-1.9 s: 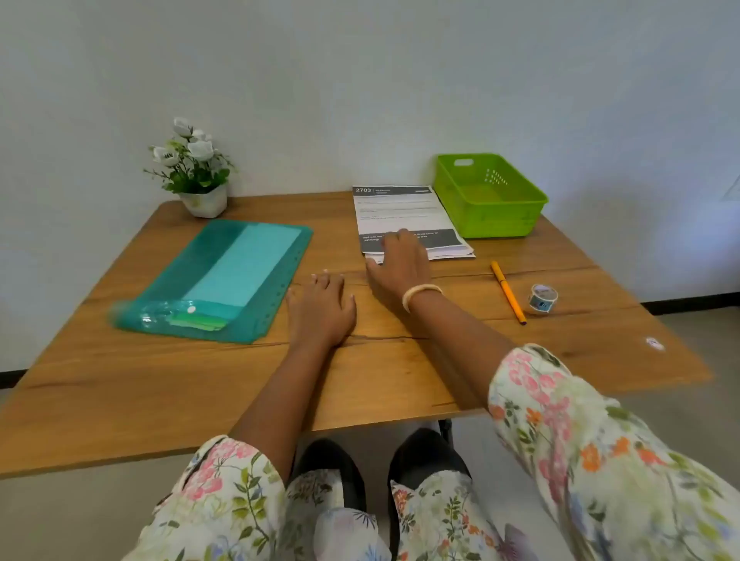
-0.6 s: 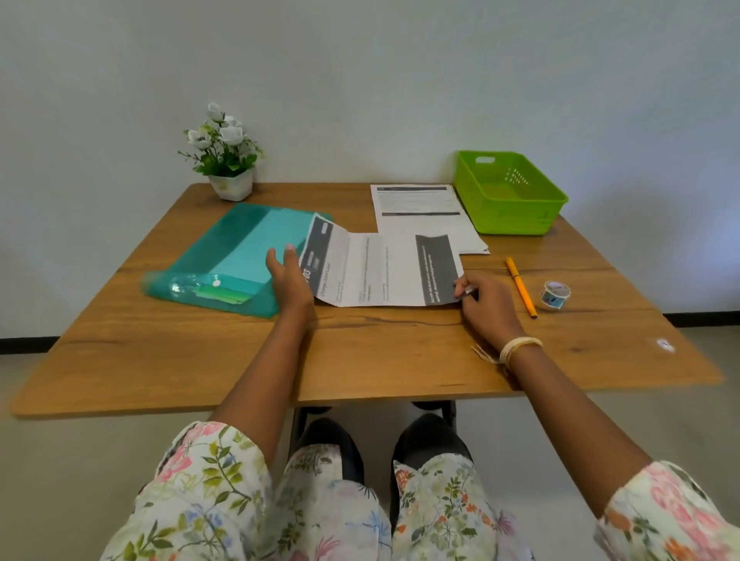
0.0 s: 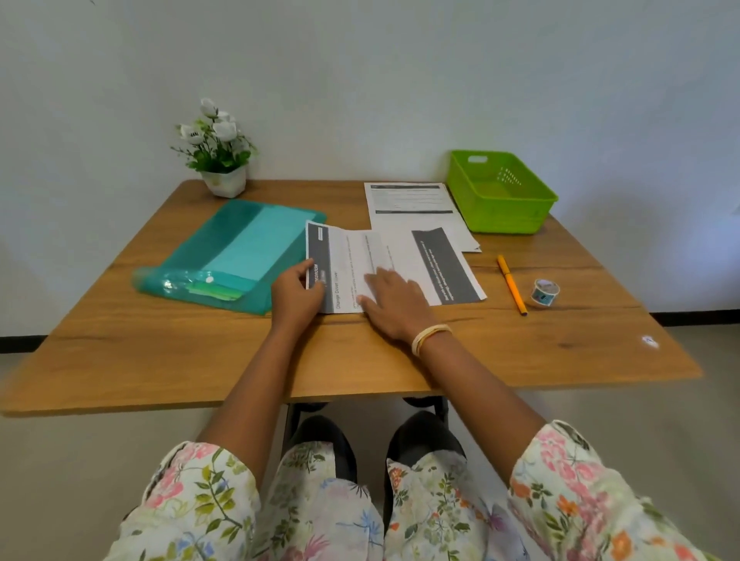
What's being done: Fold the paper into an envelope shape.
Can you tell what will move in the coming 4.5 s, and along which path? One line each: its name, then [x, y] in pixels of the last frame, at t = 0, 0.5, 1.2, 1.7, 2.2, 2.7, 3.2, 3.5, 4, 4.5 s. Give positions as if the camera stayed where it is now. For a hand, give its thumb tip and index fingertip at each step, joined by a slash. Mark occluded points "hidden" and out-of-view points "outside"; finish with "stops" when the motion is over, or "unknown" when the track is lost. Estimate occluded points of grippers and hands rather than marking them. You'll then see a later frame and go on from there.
printed paper sheet: [391, 266] [393, 268] [407, 269] [409, 270] [419, 270] [400, 278] [407, 275] [389, 280] [390, 287] [385, 281]
left hand: [320, 280]/[309, 258] [301, 260]/[296, 246] [359, 282]/[360, 277] [337, 282]/[338, 278] [350, 279]/[352, 279] [338, 275]/[345, 293] [365, 281]/[369, 260] [371, 288]/[373, 261] [377, 301]/[376, 279] [368, 289]/[366, 270]
right hand: [361, 296]/[368, 275] [381, 292]/[387, 275] [417, 275]/[411, 262] [352, 310]/[380, 277] [368, 296]/[370, 307] [345, 320]/[360, 287] [382, 304]/[398, 280] [394, 309]/[411, 291] [407, 308]/[415, 286] [379, 320]/[395, 289]

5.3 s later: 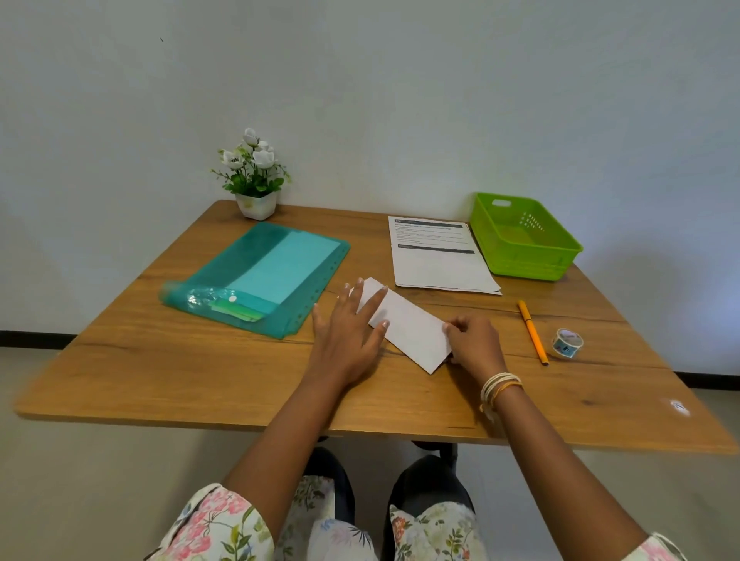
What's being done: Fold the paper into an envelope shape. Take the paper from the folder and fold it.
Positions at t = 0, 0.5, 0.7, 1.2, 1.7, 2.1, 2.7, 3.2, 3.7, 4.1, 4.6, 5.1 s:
printed paper sheet: [405, 324] [401, 325] [398, 324] [402, 323] [422, 311] [429, 308] [384, 301] stops
teal plastic folder: [261, 279] [261, 279] [261, 279] [261, 279] [261, 279] [261, 279] [260, 269] [268, 277] [261, 286] [274, 287] [281, 289] [286, 282]
left hand: [384, 319]/[381, 283] [383, 329]/[383, 303] [379, 328]/[381, 303] [368, 324]/[363, 296] [370, 323]/[362, 298] [335, 318]/[339, 305] [231, 321]/[227, 304] [233, 312]/[237, 296] [258, 298]/[266, 297] [286, 310]/[297, 298] [290, 307]/[291, 297] [274, 321]/[278, 300]
right hand: [447, 321]/[443, 320] [420, 312]/[427, 297] [389, 330]/[394, 305] [431, 326]/[441, 304] [418, 328]/[427, 304] [402, 321]/[410, 295] [245, 319]/[267, 294] [324, 317]/[305, 294] [288, 323]/[286, 304] [312, 316]/[314, 309] [345, 348]/[343, 342] [315, 345]/[321, 329]

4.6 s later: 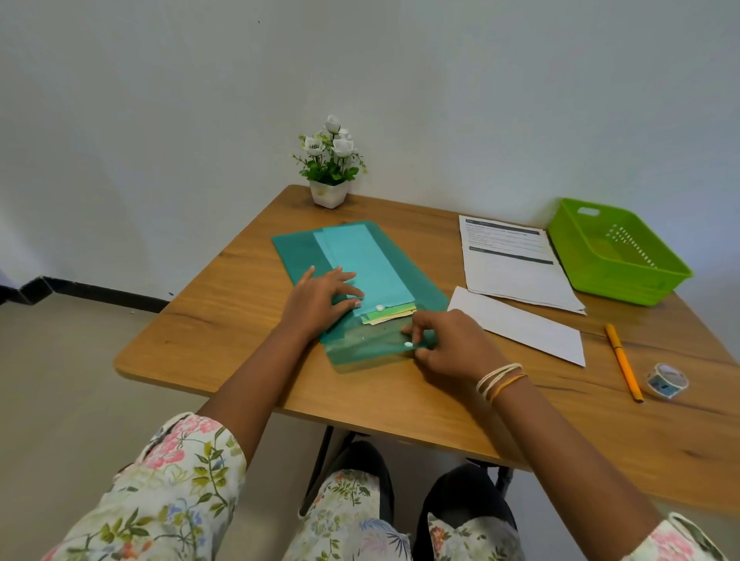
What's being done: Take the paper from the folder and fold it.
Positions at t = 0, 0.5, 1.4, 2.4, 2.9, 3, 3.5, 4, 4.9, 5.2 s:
teal plastic folder: [358, 283] [364, 276] [372, 276] [364, 268] [365, 270] [365, 270] [367, 266] [365, 266] [360, 258] [355, 258]
white envelope: hidden hidden hidden [369, 259] [371, 265] [372, 265] [373, 274] [448, 269] [474, 266] [464, 255]
left hand: [362, 301]/[362, 291] [345, 313]/[350, 292] [339, 308]/[342, 293] [339, 285]/[339, 279] [339, 288]/[340, 283] [341, 290]/[341, 284] [343, 294]/[344, 285] [343, 301]/[344, 288] [333, 298]/[339, 280] [349, 289]/[334, 273]
right hand: [417, 351]/[416, 345] [388, 345]/[393, 328] [390, 341]/[394, 322] [385, 299]/[378, 290] [375, 304]/[380, 301] [381, 303]/[382, 304] [399, 305]/[403, 300] [511, 242]/[502, 233] [518, 276]/[536, 267] [509, 277]/[515, 267]

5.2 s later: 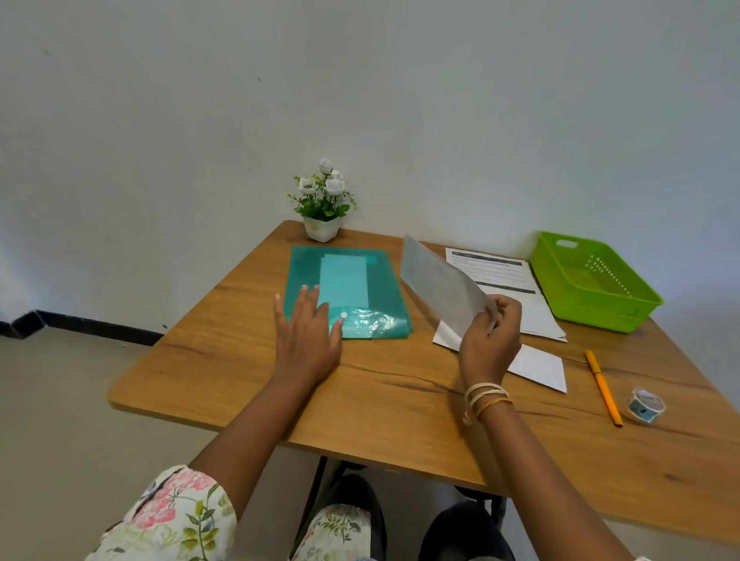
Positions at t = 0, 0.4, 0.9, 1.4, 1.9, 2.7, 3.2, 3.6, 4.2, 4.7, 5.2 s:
printed paper sheet: [523, 361] [523, 361] [523, 361] [505, 349] [494, 343] [507, 382] [496, 382] [472, 394] [459, 370] [462, 378] [452, 377]
teal plastic folder: [345, 290] [333, 291] [297, 284] stops
white envelope: [444, 287] [414, 303] [396, 305] [390, 303] [392, 302] [387, 305] [388, 303] [388, 303] [398, 307] [412, 308] [420, 307]
left hand: [338, 320]/[325, 304] [400, 334]/[396, 318] [353, 327]/[344, 318] [394, 328]/[398, 314] [406, 341]/[397, 321] [405, 342]/[399, 328] [401, 333]/[398, 334] [395, 332]/[395, 330] [408, 341]/[406, 334] stops
right hand: [487, 307]/[492, 297] [438, 345]/[428, 329] [395, 351]/[384, 336] [473, 337]/[480, 322] [461, 354]/[490, 338] [479, 351]/[485, 352] [456, 357]/[462, 359] [432, 370]/[445, 374] [425, 360]/[431, 369] [430, 356]/[445, 358] [448, 370]/[451, 369]

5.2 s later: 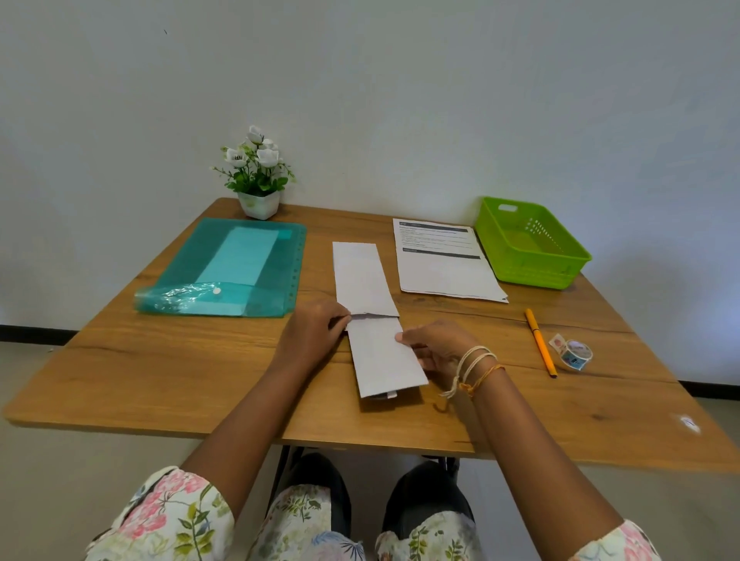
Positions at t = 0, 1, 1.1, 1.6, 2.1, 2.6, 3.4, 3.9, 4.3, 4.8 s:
printed paper sheet: [382, 350] [363, 326] [361, 324] hidden hidden hidden hidden hidden hidden hidden
left hand: [348, 317]/[348, 311] [350, 316]/[349, 309] [350, 317]/[351, 310] [350, 317]/[351, 311] [349, 315]/[350, 310] [349, 314]/[347, 314] [355, 331]/[360, 314] [351, 331]/[356, 309] [356, 335]/[358, 311] [356, 336]/[357, 314]
right hand: [394, 341]/[398, 340] [370, 332]/[376, 327] [370, 322]/[375, 321] [368, 321]/[377, 304] [371, 327]/[377, 310] [381, 330]/[383, 327] [372, 335]/[376, 314] [371, 342]/[388, 315] [376, 331]/[387, 324] [385, 313]/[394, 316]

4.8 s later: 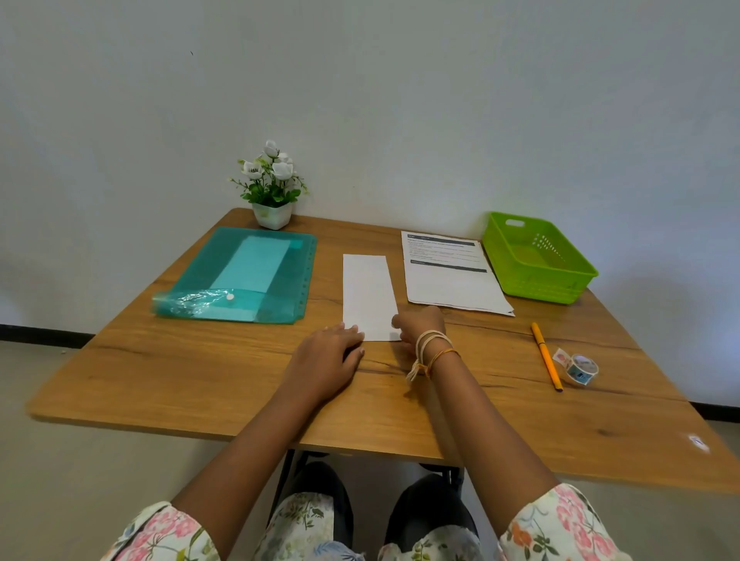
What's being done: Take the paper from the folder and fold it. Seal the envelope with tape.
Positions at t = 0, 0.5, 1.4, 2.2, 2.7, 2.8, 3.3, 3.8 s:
white envelope: [370, 297] [369, 296] [398, 340] [422, 331] stops
patterned tape roll: [580, 370] [580, 370] [580, 370] [575, 359] [572, 352] [557, 342] [435, 345] [423, 337]
left hand: [363, 344]/[365, 323] [352, 333]/[358, 311] [341, 332]/[338, 329] [463, 357]/[458, 334] [458, 351]/[452, 337] [455, 348]/[454, 336] [431, 346]/[433, 334] [432, 347]/[418, 334]
right hand: [392, 322]/[400, 325] [373, 318]/[374, 324] [459, 340]/[472, 333] [534, 355]/[549, 349] [563, 345]/[564, 342] [543, 336]/[547, 326] [435, 338]/[436, 309] [426, 332]/[431, 322]

